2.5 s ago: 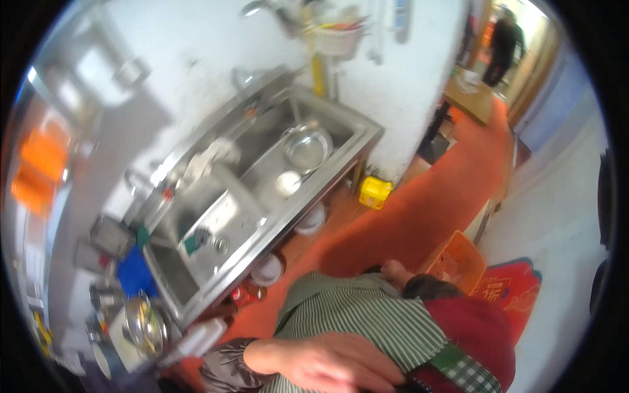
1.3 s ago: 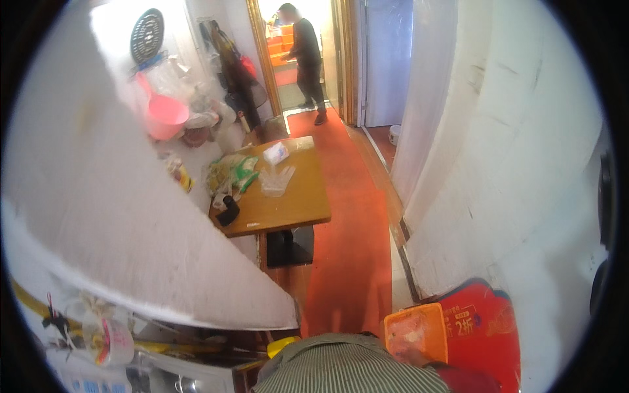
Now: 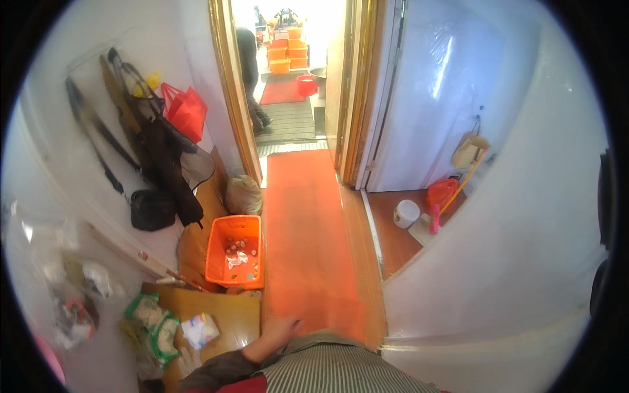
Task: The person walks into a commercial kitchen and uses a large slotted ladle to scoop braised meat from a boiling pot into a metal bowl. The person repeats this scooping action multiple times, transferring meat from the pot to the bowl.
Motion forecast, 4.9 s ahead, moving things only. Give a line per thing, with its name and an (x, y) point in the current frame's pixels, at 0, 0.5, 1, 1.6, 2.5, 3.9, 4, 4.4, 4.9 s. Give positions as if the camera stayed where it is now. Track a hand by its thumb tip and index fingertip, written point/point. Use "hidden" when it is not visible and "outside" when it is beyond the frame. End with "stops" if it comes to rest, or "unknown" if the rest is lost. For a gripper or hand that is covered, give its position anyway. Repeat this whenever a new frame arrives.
left hand: (302, 325)/(296, 323) (282, 259)/(277, 264) (257, 229)/(255, 235) (266, 136)/(265, 139) (250, 114)/(250, 117) (215, 120)/(215, 122) (222, 120)/(223, 123) (210, 120)/(210, 122) (168, 131)/(169, 132)
right hand: (391, 375)/(392, 377) (385, 278)/(387, 283) (352, 190)/(354, 194) (333, 155)/(338, 159) (308, 109)/(310, 111) (231, 96)/(233, 96) (220, 97)/(220, 97) (191, 106)/(192, 107) (196, 111)/(198, 111)

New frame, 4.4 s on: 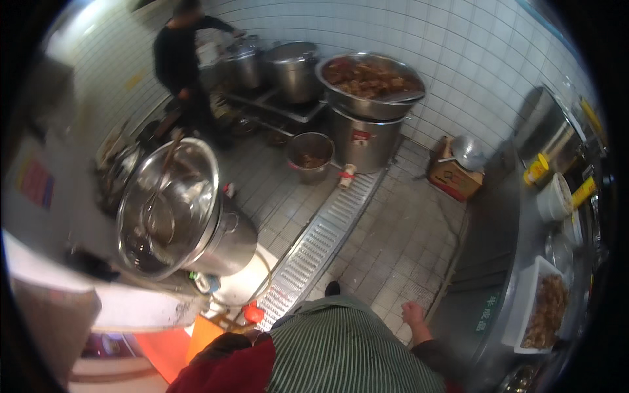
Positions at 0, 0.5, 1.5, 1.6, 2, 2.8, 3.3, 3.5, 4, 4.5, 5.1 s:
left hand: (260, 332)/(259, 331) (291, 224)/(289, 228) (294, 218)/(294, 223) (291, 217)/(291, 223) (324, 213)/(323, 220) (356, 234)/(354, 240) (300, 271)/(299, 277) (293, 273)/(293, 276) (302, 258)/(302, 260) (302, 237)/(302, 240) (315, 226)/(315, 231)
right hand: (403, 306)/(402, 308) (403, 312)/(405, 315) (420, 127)/(419, 131) (422, 122)/(421, 127) (426, 110)/(424, 115) (380, 94)/(378, 92) (360, 139)/(359, 136) (367, 139)/(367, 137) (347, 103)/(347, 104) (362, 69)/(366, 71) (357, 80)/(360, 82)

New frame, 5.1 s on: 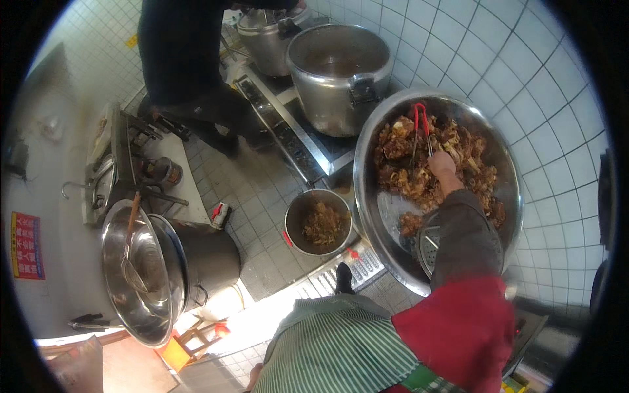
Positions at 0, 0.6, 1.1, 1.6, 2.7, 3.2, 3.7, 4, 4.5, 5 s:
red-handled metal tongs: (422, 131) (287, 253) (254, 324) (182, 336) (226, 306) (218, 320) (182, 368) (181, 360) (186, 335) (169, 333)
round perforated metal steamer plate: (432, 246) (432, 246) (432, 246) (432, 246) (463, 232) (343, 197) (205, 332) (216, 307) (309, 285) (398, 247)
left hand: (267, 364)/(267, 363) (253, 296)/(241, 272) (248, 337)/(235, 328) (207, 352)/(208, 351) (241, 339)/(239, 336) (240, 351)/(238, 344) (207, 383)/(211, 381) (191, 371)/(200, 369) (173, 335)/(180, 339) (172, 336)/(180, 339)
right hand: (431, 159)/(434, 165) (330, 266)/(336, 260) (260, 312)/(256, 307) (343, 274)/(343, 269) (486, 245)/(484, 247) (398, 258)/(404, 240) (223, 343)/(223, 340) (252, 327)/(250, 332) (358, 326)/(351, 320) (445, 292)/(433, 296)

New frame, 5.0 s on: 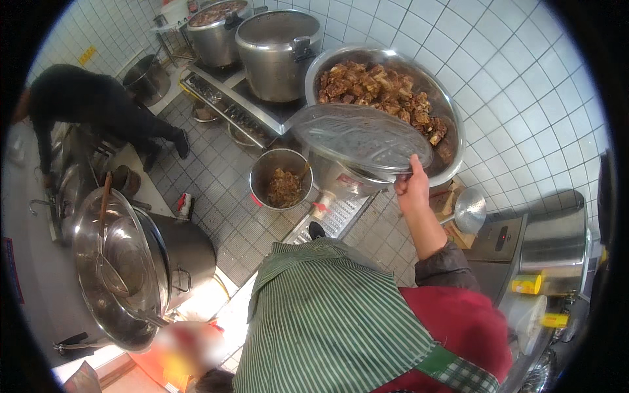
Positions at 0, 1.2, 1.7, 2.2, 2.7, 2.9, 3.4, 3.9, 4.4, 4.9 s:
red-handled metal tongs: (159, 323) (283, 203) (391, 148) (381, 135) stops
round perforated metal steamer plate: (360, 138) (393, 153) stops
left hand: (163, 324)/(172, 325) (280, 267)/(250, 234) (252, 291)/(249, 281) (246, 303)/(245, 294) (231, 330)/(230, 322) (224, 318)/(223, 310) (197, 294)/(195, 287) (156, 306)/(155, 299) (155, 323)/(154, 317) (159, 330)/(157, 325)
right hand: (413, 155)/(405, 165) (264, 239)/(256, 241) (392, 140)/(389, 146) (333, 188)/(331, 191) (344, 229)/(345, 232) (343, 223)/(345, 226) (282, 206)/(288, 212) (271, 228)/(274, 231) (133, 213)/(130, 202) (122, 209)/(112, 202)

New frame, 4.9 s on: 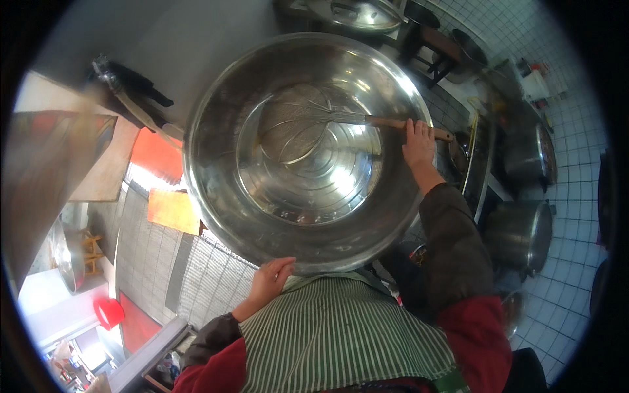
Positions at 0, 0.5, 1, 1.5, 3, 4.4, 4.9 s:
large wire skimmer ladle with wooden handle: (349, 118) (335, 160) (320, 201) (439, 202) (486, 43) (572, 144) (573, 154)
left hand: (289, 268)/(291, 259) (300, 248)/(306, 243) (388, 245)/(393, 220) (497, 240)/(491, 233) (508, 48)/(509, 55) (516, 72)/(515, 76) (504, 65)/(503, 69)
right hand: (407, 141)/(411, 123) (391, 201)/(393, 197) (386, 275)/(383, 264) (471, 272)/(464, 264) (532, 105)/(526, 99) (598, 161)/(597, 163) (596, 169)/(596, 172)

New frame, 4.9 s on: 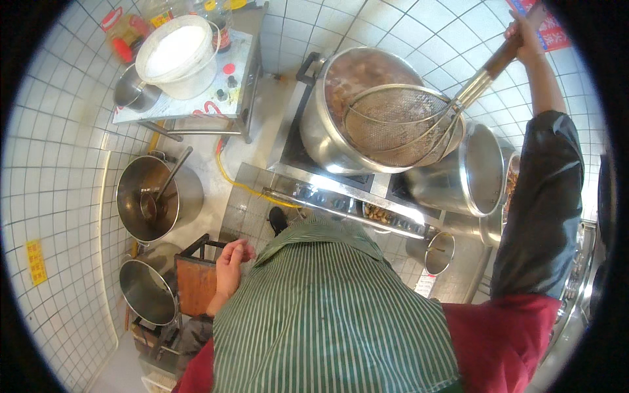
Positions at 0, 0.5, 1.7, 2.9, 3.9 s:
large wire skimmer ladle with wooden handle: (472, 90) (466, 100) (452, 177) (426, 119) (381, 169)
left hand: (239, 246)/(246, 242) (245, 242)/(251, 237) (354, 236)/(368, 221) (453, 146)/(446, 123) (376, 185)/(374, 203)
right hand: (510, 11)/(516, 23) (510, 25)/(513, 34) (538, 153)/(529, 164) (530, 99)/(522, 107) (347, 242)/(359, 250)

